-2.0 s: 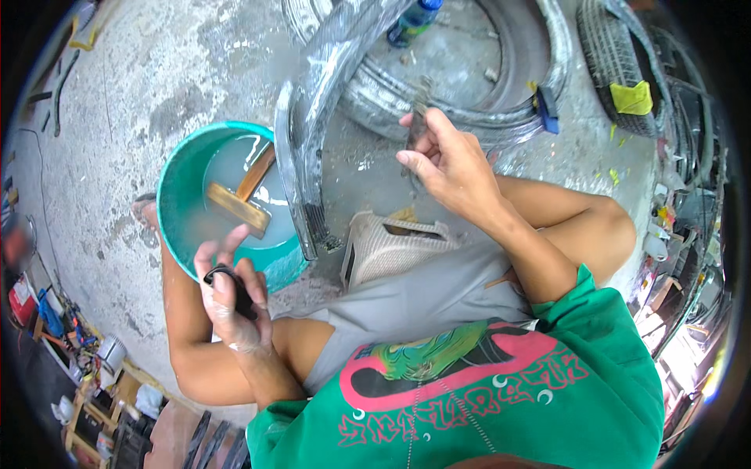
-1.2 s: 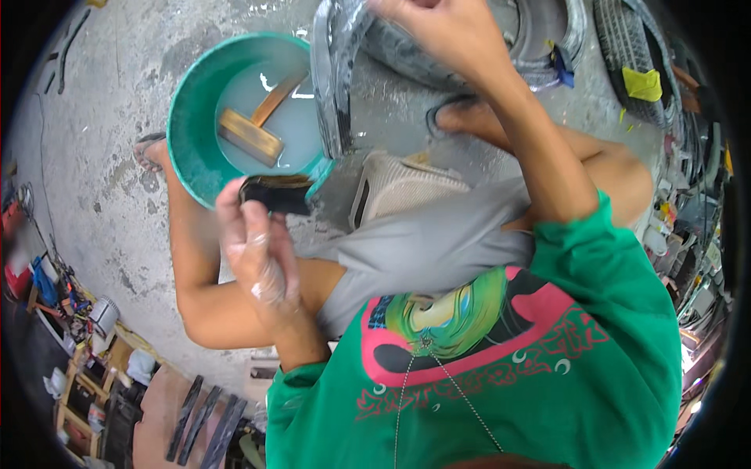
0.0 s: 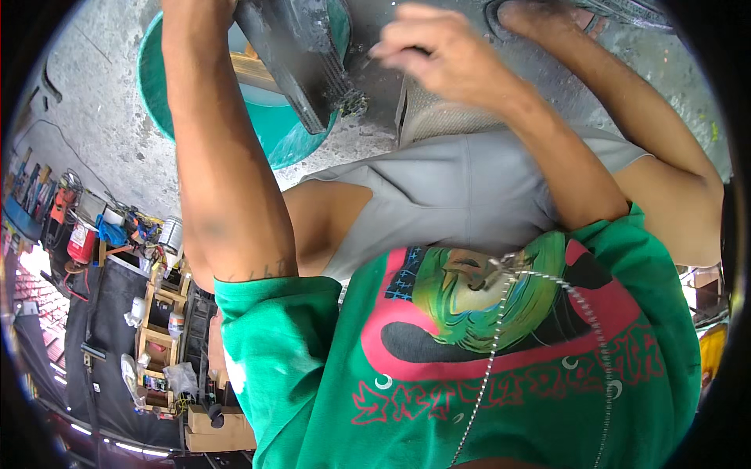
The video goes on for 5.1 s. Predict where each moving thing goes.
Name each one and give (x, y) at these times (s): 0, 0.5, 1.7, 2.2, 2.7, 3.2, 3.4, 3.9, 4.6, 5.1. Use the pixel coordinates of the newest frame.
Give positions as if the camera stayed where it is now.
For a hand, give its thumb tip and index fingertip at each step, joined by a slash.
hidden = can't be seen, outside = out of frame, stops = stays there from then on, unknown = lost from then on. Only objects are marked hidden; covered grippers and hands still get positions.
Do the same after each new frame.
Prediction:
long curved carbon-fiber trim panel: (293, 53) (305, 72) (303, 7) (322, 12) (310, 59) (282, 35) (292, 41) (328, 55) (343, 27) (304, 32)
folded black sandpaper: (413, 53) (346, 38) (355, 103) (339, 97) (336, 104) (336, 104) (336, 104) (340, 101) (359, 132) (441, 110)
beige woven plastic stool: (444, 115) (444, 115) (444, 115) (444, 115) (444, 115) (448, 132) (431, 131) (370, 138) stops
right hand: (391, 60)/(388, 53) (341, 40)/(332, 28) (354, 106)/(369, 91) (333, 123)/(354, 114) (369, 129)/(378, 72) (376, 139)/(397, 119) (354, 137)/(376, 118) (334, 119)/(375, 94) (370, 133)/(394, 134) (435, 105)/(417, 113)

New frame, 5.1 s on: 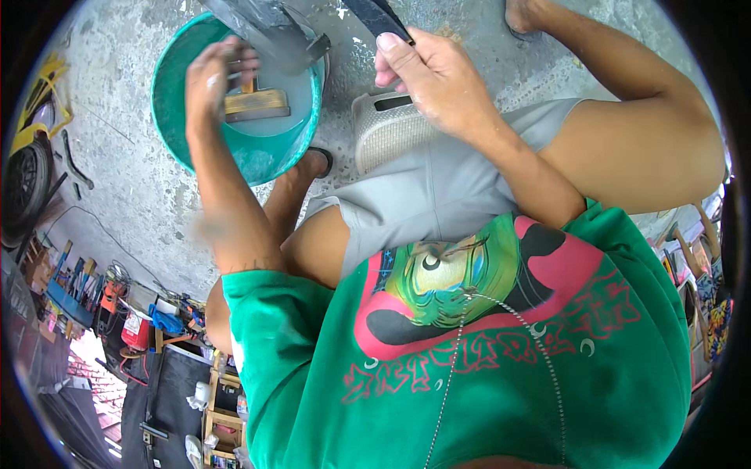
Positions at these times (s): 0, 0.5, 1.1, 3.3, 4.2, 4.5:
long curved carbon-fiber trim panel: (264, 26) (264, 26) (263, 30) (244, 35) (283, 52) (276, 51)
folded black sandpaper: (378, 18) (360, 39) (305, 62) (320, 63) (305, 60) (297, 55)
left hand: (230, 47)/(238, 42) (178, 37)/(205, 45) outside outside outside outside
right hand: (385, 34)/(387, 65) (359, 75)/(383, 87) (321, 91)/(338, 88) (331, 101)/(310, 49) (322, 89)/(342, 84) (321, 85)/(325, 80)

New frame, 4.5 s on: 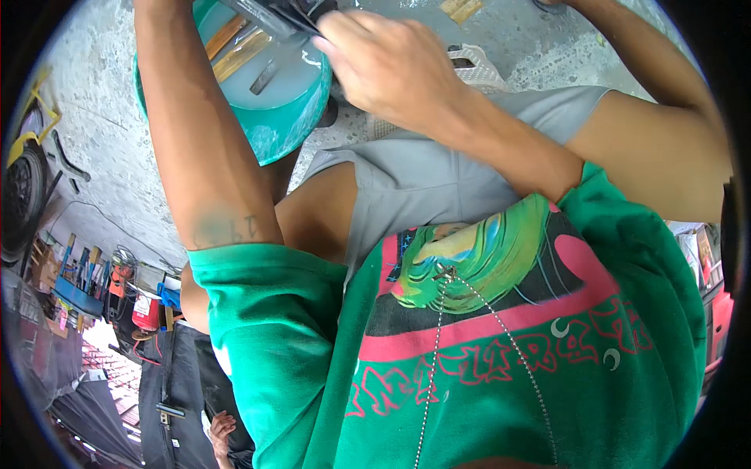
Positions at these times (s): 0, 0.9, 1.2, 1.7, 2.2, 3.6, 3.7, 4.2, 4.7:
long curved carbon-fiber trim panel: (276, 15) outside (246, 7) (247, 8) (232, 3) outside outside outside outside
folded black sandpaper: (305, 20) (317, 21) (308, 30) (304, 22) (328, 35) outside outside outside outside
right hand: (333, 53)/(338, 47) (330, 45)/(344, 41) (318, 53)/(332, 48) (315, 49)/(324, 40) (331, 68)/(358, 65) outside outside outside outside

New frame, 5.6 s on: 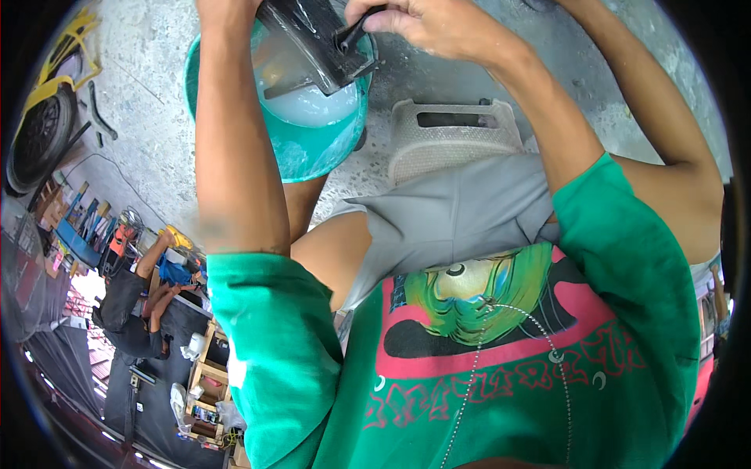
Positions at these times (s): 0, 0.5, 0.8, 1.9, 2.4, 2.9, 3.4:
long curved carbon-fiber trim panel: (315, 38) (314, 49) (323, 46) (328, 42) (338, 45) (391, 29) (377, 26)
folded black sandpaper: (354, 30) (344, 61) (364, 21) (379, 39) (395, 16) (388, 54) (390, 35)
right hand: (370, 23)/(355, 19) (360, 34)/(356, 40) (384, 16)/(376, 10) (381, 39)/(372, 25) (400, 14)/(391, 7) (398, 40)/(375, 53) (402, 25)/(374, 38)

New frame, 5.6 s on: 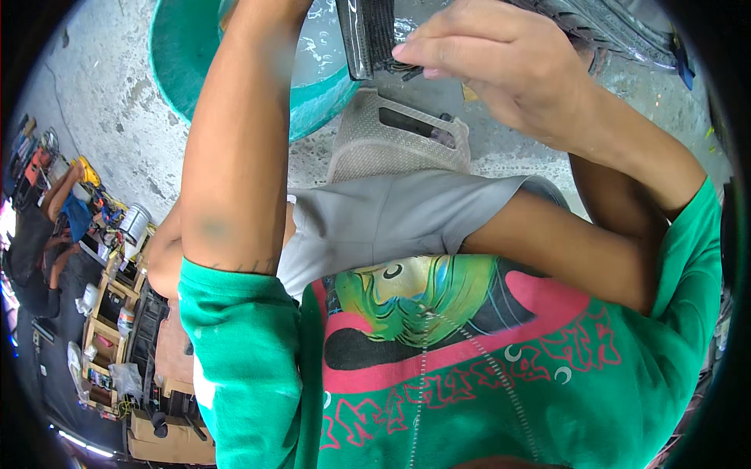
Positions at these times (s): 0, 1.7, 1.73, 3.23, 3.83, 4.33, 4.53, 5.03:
folded black sandpaper: (411, 70) (392, 68) (397, 69) (388, 67) (401, 79) (421, 54) (409, 74) (403, 72)
right hand: (451, 72)/(416, 53) (428, 115)/(398, 76) (429, 124)/(397, 83) (443, 77)/(410, 71) (443, 81)/(397, 73) (448, 50)/(410, 40) (437, 76)/(403, 71) (433, 64)/(408, 70)

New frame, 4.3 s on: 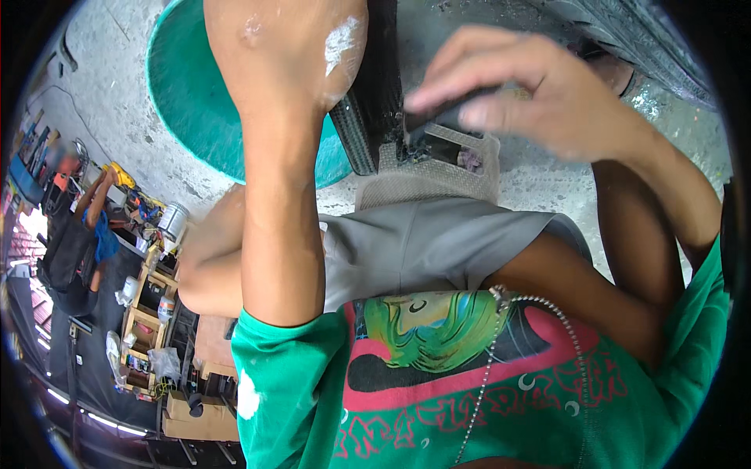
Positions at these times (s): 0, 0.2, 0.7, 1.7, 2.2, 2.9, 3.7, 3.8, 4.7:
long curved carbon-fiber trim panel: (373, 88) (377, 91) (372, 100) (371, 88) (370, 89) (358, 62) (358, 62) (358, 62) (383, 72)
folded black sandpaper: (440, 113) (428, 132) (421, 133) (423, 108) (409, 137) (467, 35) (414, 125) (408, 140) (414, 127)
right hand: (471, 108)/(429, 93) (458, 136)/(422, 127) (453, 126)/(428, 126) (450, 96)/(429, 92) (467, 123)/(429, 132) (482, 36)/(464, 31) (439, 122)/(413, 107) (441, 130)/(424, 124) (443, 107)/(427, 110)

